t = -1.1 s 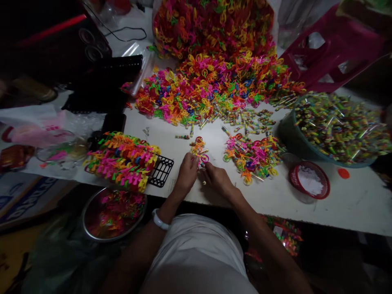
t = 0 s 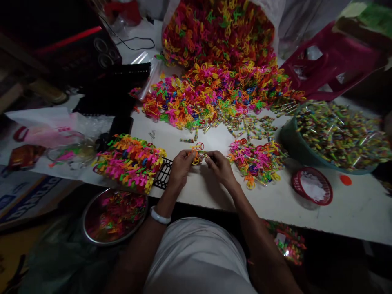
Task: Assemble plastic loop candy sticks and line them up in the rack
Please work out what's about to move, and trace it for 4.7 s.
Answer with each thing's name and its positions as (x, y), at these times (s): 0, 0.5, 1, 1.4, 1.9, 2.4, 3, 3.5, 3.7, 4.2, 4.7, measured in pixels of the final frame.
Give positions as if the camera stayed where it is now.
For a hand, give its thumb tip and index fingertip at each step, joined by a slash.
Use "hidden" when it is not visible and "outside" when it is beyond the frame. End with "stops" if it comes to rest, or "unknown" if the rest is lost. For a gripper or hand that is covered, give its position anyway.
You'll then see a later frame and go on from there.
orange toy bicycle with red wheel: (197, 154) (205, 158) (205, 159) (213, 163) hidden hidden hidden hidden hidden hidden hidden
orange toy bicycle with yellow wheel: hidden hidden hidden hidden hidden (193, 141) (195, 145) (203, 160) stops
small bunch of candy sticks: (206, 156) (211, 163) (209, 163) (211, 160) (214, 156) (216, 154) (205, 148) (214, 154) (212, 156) (214, 165) (217, 165)
left hand: (197, 150)/(196, 153) (203, 155)/(203, 157) (199, 156)/(199, 160) (204, 160)/(206, 163) (190, 130)/(185, 120) (189, 151)/(193, 150) (195, 154)/(197, 154) (196, 149)/(202, 155) (203, 156)/(205, 157) (206, 157)/(204, 158) (205, 158)/(203, 160)
right hand: (206, 158)/(205, 156) (210, 159)/(209, 160) (205, 163)/(207, 168) (224, 165)/(220, 165) (199, 160)/(194, 152) (212, 155)/(213, 149) (201, 150)/(203, 149) (210, 155)/(206, 152) (209, 158)/(204, 153) (209, 165)/(207, 162) (210, 163)/(206, 164)

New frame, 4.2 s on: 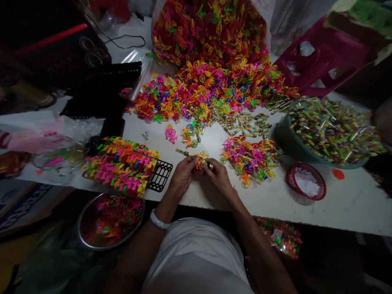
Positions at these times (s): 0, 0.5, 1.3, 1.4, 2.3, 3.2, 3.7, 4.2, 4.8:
orange toy bicycle with yellow wheel: (200, 162) (199, 160) (217, 154) hidden hidden hidden hidden hidden hidden
pink plastic loop toy: (171, 134) (171, 134) (171, 134) (171, 134) (181, 149) (195, 158) (166, 202) hidden hidden
orange toy bicycle with green wheel: (187, 139) (187, 139) (187, 139) (187, 139) (201, 148) (202, 149) (202, 150) (202, 150) (199, 149)
small bunch of candy sticks: (209, 165) (212, 165) (228, 161) (225, 160) (208, 151) (213, 152) (203, 164) (204, 162) (206, 159)
wrapped candy stick: (182, 152) (182, 152) (182, 152) (182, 152) (182, 152) (182, 152) (182, 152) (188, 164) hidden
left hand: (201, 157)/(199, 159) (199, 158)/(198, 161) (199, 151)/(200, 153) (186, 140)/(187, 136) (185, 149)/(182, 149) (197, 162)/(192, 153) (169, 199)/(170, 199) unknown
right hand: (204, 166)/(202, 162) (205, 164)/(202, 164) (225, 161)/(221, 158) (247, 154)/(246, 146) (209, 155)/(206, 145) (203, 153)/(205, 151) (195, 167)/(194, 166) (188, 164)/(190, 160) (208, 163)/(206, 158)

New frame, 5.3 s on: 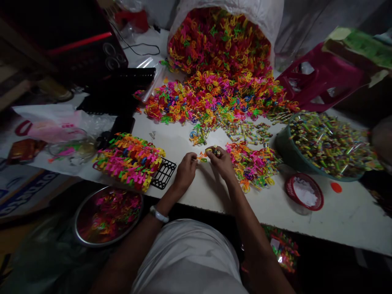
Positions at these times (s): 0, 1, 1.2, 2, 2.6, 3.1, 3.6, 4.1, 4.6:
orange toy bicycle with green wheel: (202, 158) (201, 168) (201, 167) (233, 156) hidden hidden hidden hidden hidden
yellow toy bicycle with blue wheel: (195, 137) (195, 137) (195, 137) (195, 137) (197, 157) (200, 167) (198, 163) (201, 165) (202, 165)
small bunch of candy sticks: (216, 152) (209, 172) (208, 172) (240, 167) (206, 160) (210, 168) (208, 165) stops
left hand: (197, 160)/(197, 158) (202, 164)/(200, 164) (200, 163)/(199, 164) (206, 153)/(207, 149) (195, 162)/(197, 159) (200, 165)/(199, 162) (199, 163)/(195, 161) (202, 163)/(200, 164) (201, 161)/(200, 162)
right hand: (208, 152)/(207, 151) (207, 173)/(202, 165) (206, 175)/(203, 167) (236, 168)/(234, 160) (200, 160)/(199, 158) (208, 168)/(203, 164) (207, 163)/(205, 160) (206, 168)/(201, 163) (207, 167)/(201, 164)

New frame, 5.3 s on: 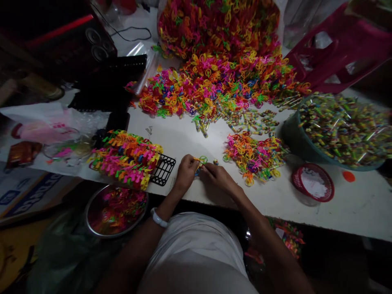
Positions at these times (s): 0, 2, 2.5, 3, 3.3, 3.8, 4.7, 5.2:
green plastic toy piece: hidden (192, 130) (197, 133) (188, 143) (158, 204) hidden hidden hidden
bundle of wrapped candy sticks: hidden hidden (153, 124) (153, 124) (146, 124) (150, 129) (200, 144) (195, 147)
wrapped candy stick: hidden (202, 143) (202, 143) (202, 143) (202, 143) (202, 143) (188, 152) hidden
right hand: (203, 167)/(202, 172) (197, 141)/(191, 134) (212, 150)/(208, 139) (190, 134)/(188, 128) (153, 128)/(152, 127) (156, 128)/(156, 127) (207, 145)/(202, 142) (198, 152)/(197, 150)

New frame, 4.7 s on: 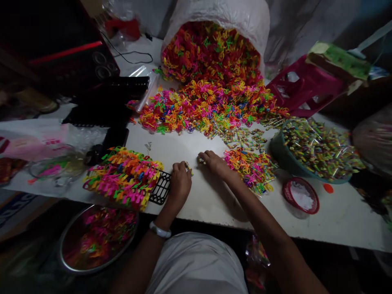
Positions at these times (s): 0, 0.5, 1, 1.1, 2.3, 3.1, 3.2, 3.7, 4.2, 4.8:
orange toy bicycle with red wheel: hidden hidden hidden hidden (207, 168) (211, 173) (215, 175) (211, 175) (213, 178) (214, 177)
bundle of wrapped candy sticks: (201, 161) (196, 164) (208, 168) (209, 167) (232, 163) (234, 184) (236, 183) (230, 182) stops
left hand: (189, 170)/(187, 165) (187, 166)/(192, 161) (173, 101)/(160, 96) (174, 103)/(162, 98) (197, 152)/(194, 144) (208, 173)/(210, 165) (217, 179)/(217, 177) (217, 173)/(214, 175) (216, 174)/(217, 177) (215, 174)/(215, 178)
right hand: (206, 162)/(201, 158) (197, 169)/(197, 166) (208, 174)/(204, 168) (207, 172)/(204, 167) (224, 161)/(225, 157) (225, 181)/(224, 178) (224, 181)/(224, 177) (220, 183)/(220, 181) stops

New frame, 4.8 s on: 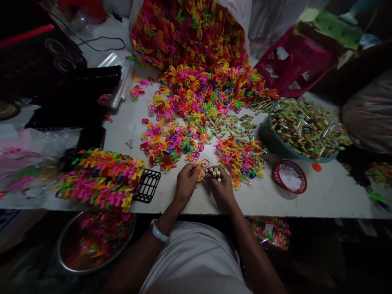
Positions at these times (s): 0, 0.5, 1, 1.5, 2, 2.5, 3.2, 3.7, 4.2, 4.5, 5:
orange toy bicycle with red wheel: (202, 169) (203, 167) (201, 172) (236, 173) hidden hidden hidden hidden hidden hidden hidden
small pink plastic loop toy: (192, 157) (192, 157) (192, 157) (194, 156) (192, 168) hidden hidden hidden hidden hidden hidden
green toy bicycle with red wheels: hidden hidden hidden hidden (168, 165) (168, 165) (188, 183) (191, 177) (194, 176) stops
bundle of wrapped candy sticks: (216, 174) (216, 171) (206, 180) (250, 168) (199, 167) (187, 158) (208, 180) (209, 180) (209, 179) (209, 178) (203, 184)
left hand: (200, 166)/(201, 170) (200, 165)/(202, 168) (196, 167)/(198, 171) (195, 161)/(197, 159) (190, 171)/(191, 170) unknown
right hand: (208, 173)/(208, 171) (208, 171)/(209, 172) (205, 181)/(200, 177) (240, 167)/(241, 163) (200, 170)/(194, 162) (184, 161)/(181, 155) (203, 181)/(199, 173) (202, 181)/(202, 179) (201, 180)/(199, 177) (201, 179)/(199, 177) (200, 186)/(196, 182)

